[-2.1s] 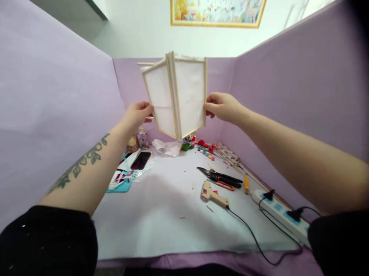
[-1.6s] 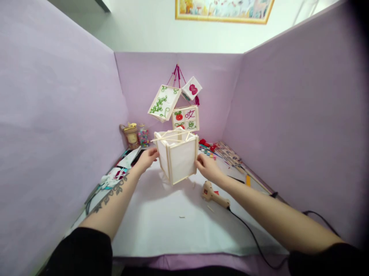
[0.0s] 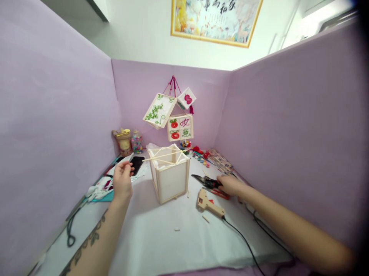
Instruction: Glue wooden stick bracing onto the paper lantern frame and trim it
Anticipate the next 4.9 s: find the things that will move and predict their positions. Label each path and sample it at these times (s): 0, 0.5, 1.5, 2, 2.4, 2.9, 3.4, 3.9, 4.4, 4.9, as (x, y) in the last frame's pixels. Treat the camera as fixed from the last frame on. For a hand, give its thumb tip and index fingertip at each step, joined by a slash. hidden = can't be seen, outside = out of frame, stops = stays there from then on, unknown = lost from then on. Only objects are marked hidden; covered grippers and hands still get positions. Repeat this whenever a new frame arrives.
beige hot glue gun: (208, 204) (205, 199) (192, 166) (190, 165) (189, 165) (189, 165) (189, 168) (194, 175) (197, 175) (172, 147)
left hand: (129, 164)/(128, 162) (129, 167)/(127, 164) (168, 164)/(167, 166) (165, 162)/(165, 165) (165, 161)/(165, 165) (165, 161)/(165, 165) (165, 161)/(166, 165) (166, 161)/(166, 165) (166, 159)/(168, 160) (145, 155)/(148, 156)
right hand: (221, 187)/(218, 185) (208, 209)/(209, 203) (188, 176)/(189, 174) (187, 175)/(186, 171) (186, 175)/(185, 173) (186, 176)/(186, 174) (186, 180)/(186, 177) (191, 185)/(191, 182) (194, 185)/(196, 184) (171, 157)/(175, 158)

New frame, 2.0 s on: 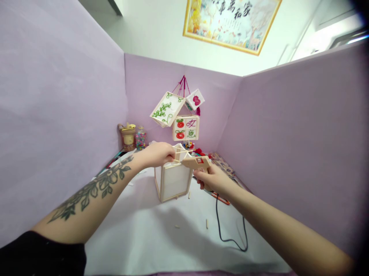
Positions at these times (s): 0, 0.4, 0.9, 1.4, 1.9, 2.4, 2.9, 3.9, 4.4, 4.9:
beige hot glue gun: (198, 164) (197, 164) (197, 165) (197, 168) (201, 175) (204, 175) (182, 145) (169, 149) stops
left hand: (172, 159)/(171, 163) (172, 159)/(171, 162) (172, 159)/(171, 162) (172, 158)/(172, 162) (173, 159)/(172, 163) (172, 157)/(174, 158) (152, 151)/(154, 152) (153, 156)/(148, 161) stops
right hand: (193, 174)/(191, 170) (193, 174)/(191, 172) (192, 175)/(192, 174) (192, 179)/(192, 176) (197, 185)/(196, 182) (199, 185)/(201, 184) (179, 155)/(183, 156) (170, 157)/(172, 157) stops

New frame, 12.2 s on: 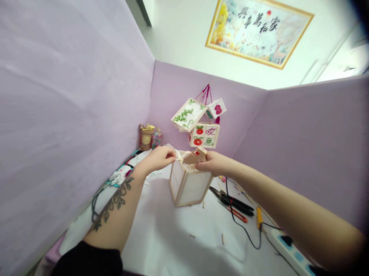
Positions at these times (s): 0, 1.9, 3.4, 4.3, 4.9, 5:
beige hot glue gun: (196, 156) (240, 151) (223, 188) stops
left hand: (176, 159)/(174, 162) (175, 156)/(174, 155) (189, 187)/(183, 186) stops
right hand: (197, 169)/(194, 164) (229, 161)/(229, 162) (215, 189)/(216, 192) stops

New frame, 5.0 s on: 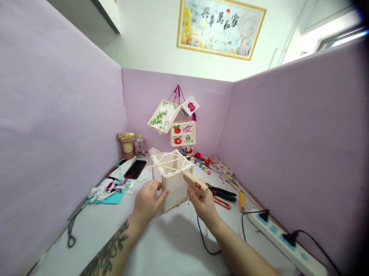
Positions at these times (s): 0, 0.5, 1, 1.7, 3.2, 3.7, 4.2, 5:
white paper lantern with wooden stick frame: (172, 180) (172, 180) (172, 180) (171, 181) (185, 186) (186, 191) (185, 184) (182, 181)
beige hot glue gun: (197, 184) (196, 185) (197, 184) (195, 186) (224, 182) (227, 182) (240, 182) (200, 199)
left hand: (167, 189)/(162, 191) (166, 189)/(162, 191) (166, 189)/(161, 191) (166, 189)/(161, 191) (168, 207)/(170, 205) (169, 211)/(175, 210) (168, 206)/(169, 205) (168, 206)/(168, 203)
right hand: (188, 188)/(190, 191) (186, 190)/(189, 190) (188, 188)/(191, 191) (188, 190)/(191, 192) (217, 178)/(215, 182) (220, 178)/(218, 182) (230, 180)/(228, 180) (200, 204)/(205, 210)

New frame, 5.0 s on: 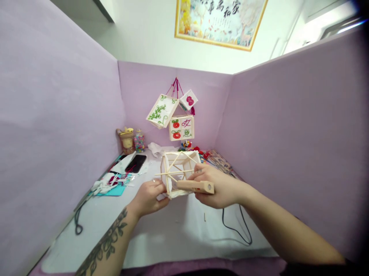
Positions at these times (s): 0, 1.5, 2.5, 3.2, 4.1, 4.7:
beige hot glue gun: (198, 187) (209, 201) stops
left hand: (168, 196)/(168, 194) (170, 198)/(171, 196) (170, 197)/(171, 195) (172, 199)/(177, 192) (167, 192)/(164, 194) (168, 190)/(163, 192)
right hand: (197, 193)/(202, 198) (215, 185)/(211, 180) (206, 181)/(203, 170) (208, 182)/(209, 169) unknown

